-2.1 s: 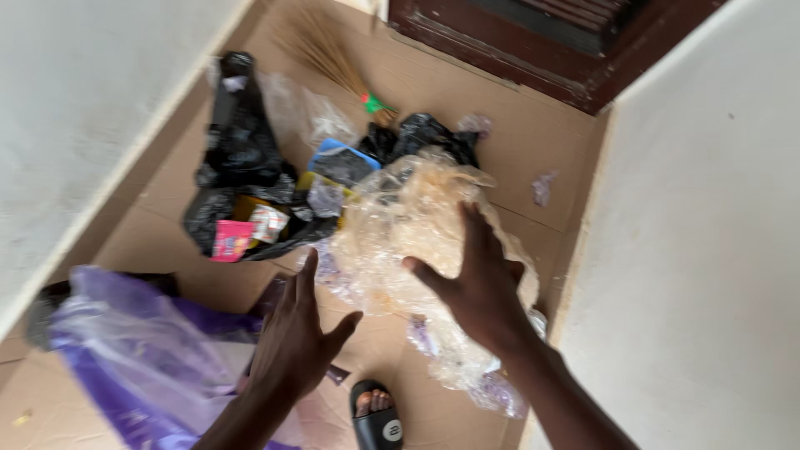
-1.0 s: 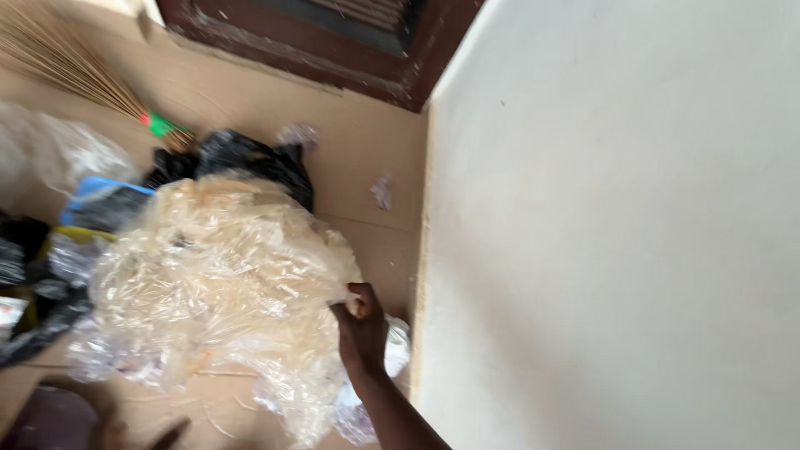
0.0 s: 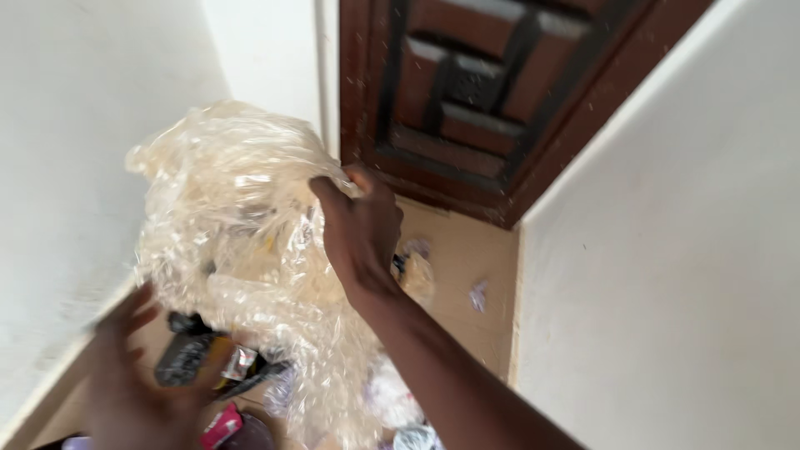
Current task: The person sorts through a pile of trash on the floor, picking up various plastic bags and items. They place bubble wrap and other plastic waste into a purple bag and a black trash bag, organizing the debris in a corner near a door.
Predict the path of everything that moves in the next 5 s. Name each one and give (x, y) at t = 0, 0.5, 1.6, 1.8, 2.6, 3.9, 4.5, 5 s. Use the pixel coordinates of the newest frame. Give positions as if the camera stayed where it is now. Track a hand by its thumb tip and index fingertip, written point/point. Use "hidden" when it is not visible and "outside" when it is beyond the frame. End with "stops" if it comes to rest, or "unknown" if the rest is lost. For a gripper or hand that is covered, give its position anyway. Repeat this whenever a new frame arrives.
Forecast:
crumpled clear beige plastic wrap: (256, 244) (225, 269) (264, 289) (278, 278) (289, 320) (233, 335) (230, 334) (215, 333)
left hand: (233, 350)/(142, 297) (263, 275)/(202, 279) (124, 263)/(66, 256) (238, 329)/(209, 348) (216, 277)/(233, 281) (158, 313)/(212, 337) (184, 323)/(195, 345) (172, 319)/(184, 350)
right hand: (315, 184)/(325, 187) (127, 186)/(184, 160) (266, 231)/(275, 191) (274, 221)/(287, 190) (257, 197)/(288, 147) (250, 304)/(255, 294) (255, 287)/(324, 205) (290, 298)/(328, 319)

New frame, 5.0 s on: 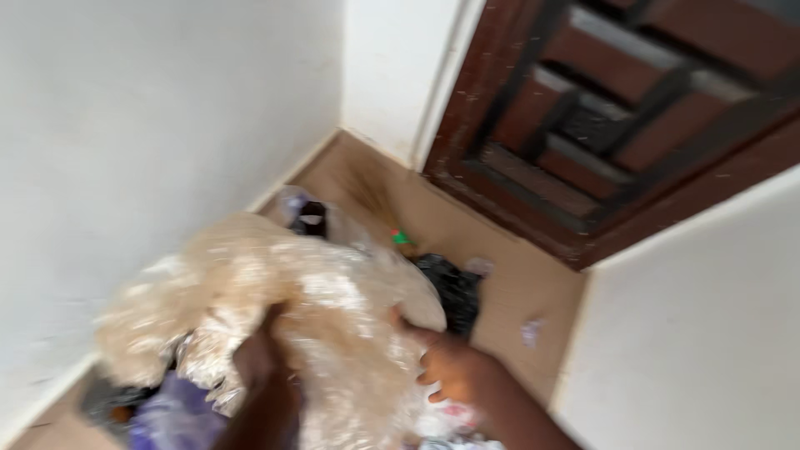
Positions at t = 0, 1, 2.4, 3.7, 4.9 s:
crumpled clear beige plastic wrap: (300, 312) (358, 309) (340, 279) (457, 255) (462, 302)
purple plastic bag with green logo: (175, 415) (175, 415) (202, 449) (288, 346) (333, 253)
left hand: (294, 301)/(291, 330) (311, 290)/(327, 299) (213, 407)/(190, 439) (210, 272)/(210, 291) (364, 260)/(328, 259)
right hand: (401, 312)/(414, 334) (408, 297)/(431, 305) (356, 283)/(361, 284) (459, 256)/(476, 257) (482, 292)/(491, 299)

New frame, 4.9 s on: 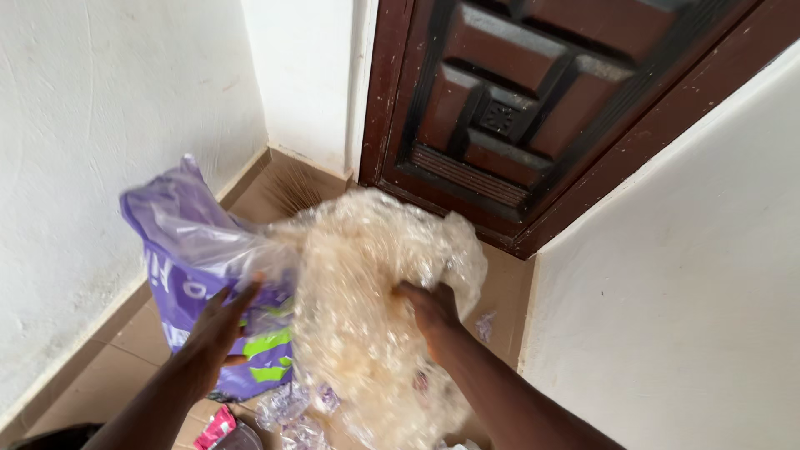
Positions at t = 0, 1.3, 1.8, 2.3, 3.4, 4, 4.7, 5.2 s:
crumpled clear beige plastic wrap: (375, 306) (353, 273) (415, 257) (390, 249) (415, 266) (446, 254) (485, 212) (509, 194)
purple plastic bag with green logo: (219, 281) (193, 294) (209, 306) (250, 342) (276, 320) (263, 333) (233, 335) (282, 318)
left hand: (259, 281)/(230, 286) (191, 340)/(182, 345) (47, 263)/(67, 270) (227, 235)/(231, 240) (260, 264)/(260, 256) (258, 317)/(254, 320) (228, 321)/(232, 338) (300, 265)/(296, 273)
right hand: (392, 292)/(407, 296) (373, 259)/(374, 265) (424, 243)/(441, 250) (403, 230)/(420, 235) (437, 249)/(444, 247) (502, 242)/(483, 238) (578, 164)/(553, 154) (596, 171)/(573, 158)

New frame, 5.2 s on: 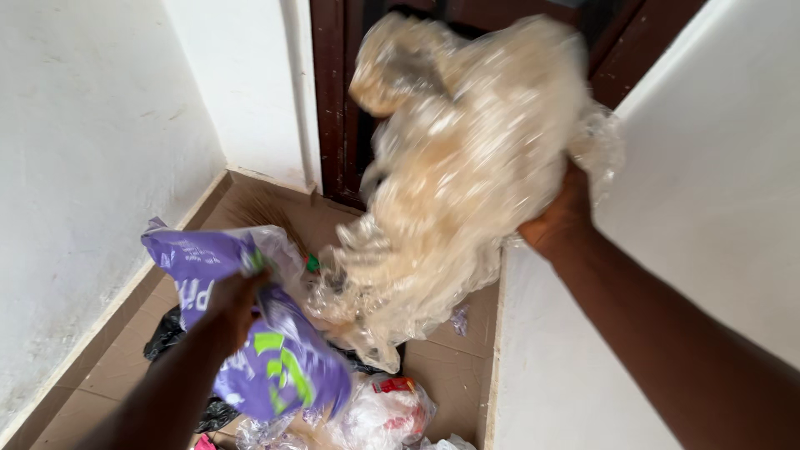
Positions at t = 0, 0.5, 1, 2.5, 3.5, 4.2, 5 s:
crumpled clear beige plastic wrap: (462, 175) (411, 284) (407, 340) (399, 344) (357, 266) (405, 167) (349, 276)
purple plastic bag with green logo: (256, 325) (267, 290) (281, 324) (250, 345) (185, 277) (257, 330) (245, 365)
left hand: (271, 270)/(269, 278) (265, 200)/(285, 225) (339, 235)/(336, 236) (332, 230)/(323, 238) (110, 249)/(102, 282) (281, 326)/(286, 343) (322, 304)/(335, 316)
right hand: (540, 143)/(519, 133) (406, 287)/(439, 294) (361, 371)/(362, 342) (359, 386)/(381, 387) (378, 253)/(389, 230) (458, 131)/(479, 136) (399, 259)/(380, 288)

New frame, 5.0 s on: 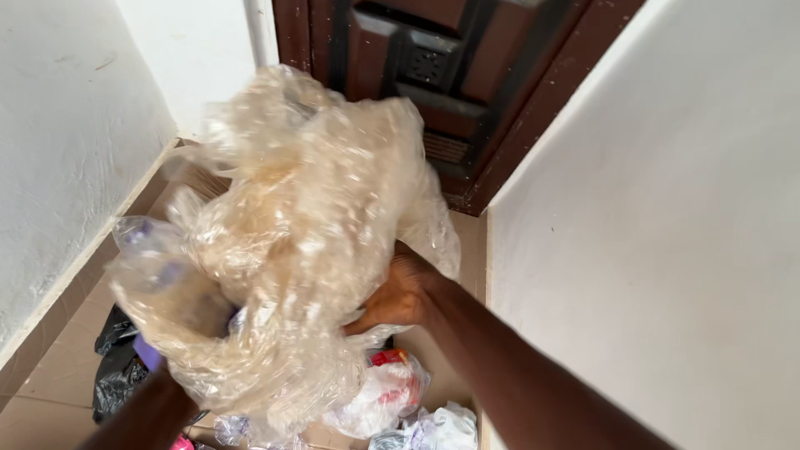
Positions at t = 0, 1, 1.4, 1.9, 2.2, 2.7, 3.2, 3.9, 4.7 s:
crumpled clear beige plastic wrap: (306, 244) (345, 340) (348, 371) (360, 369) (324, 328) (368, 325) (362, 335) (320, 344) (362, 329)
purple plastic bag with green logo: (150, 344) (255, 334) outside stops
left hand: (274, 277)/(293, 294) (247, 240)/(207, 214) (342, 303)/(289, 271) (323, 333)/(330, 298) (270, 278)/(279, 260) (310, 303)/(361, 296) (260, 329)/(302, 289) (230, 321)/(242, 315) (283, 310)/(332, 290)
right hand: (364, 220)/(345, 259) (387, 330)/(397, 320) (389, 347)/(424, 314) (388, 349)/(408, 314) (409, 342)/(429, 342) (459, 375)/(412, 326) (414, 368)/(433, 327) (456, 323)/(447, 330) (442, 347)/(425, 337)

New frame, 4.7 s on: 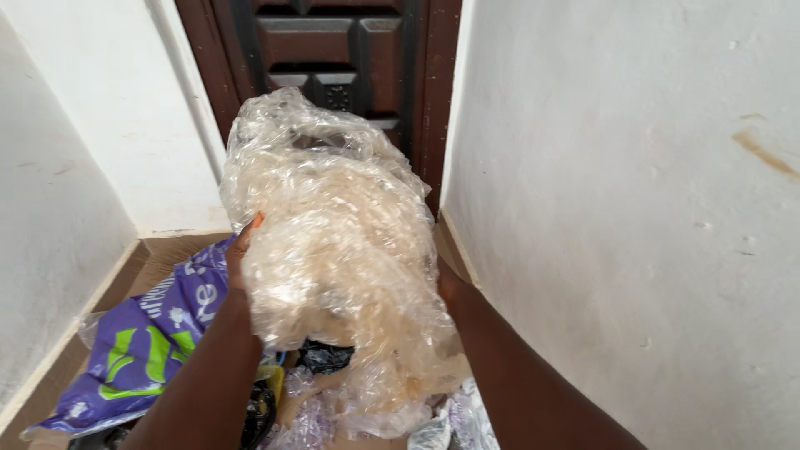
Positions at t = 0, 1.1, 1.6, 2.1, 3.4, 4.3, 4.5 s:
crumpled clear beige plastic wrap: (338, 244) (325, 262) (343, 247) (342, 252) (335, 250) (326, 293) (317, 276)
left hand: (259, 221)/(299, 208) (250, 238)/(265, 236) (301, 219)/(335, 221) (257, 242)/(289, 268) (240, 236)/(276, 256) (270, 296)/(287, 289) (263, 285)/(286, 288)
right hand: (412, 236)/(403, 259) (369, 260)/(402, 243) (377, 218)/(367, 219) (373, 226)/(387, 234) (352, 227)/(346, 228) (375, 229)/(352, 249) (350, 236)/(351, 232)

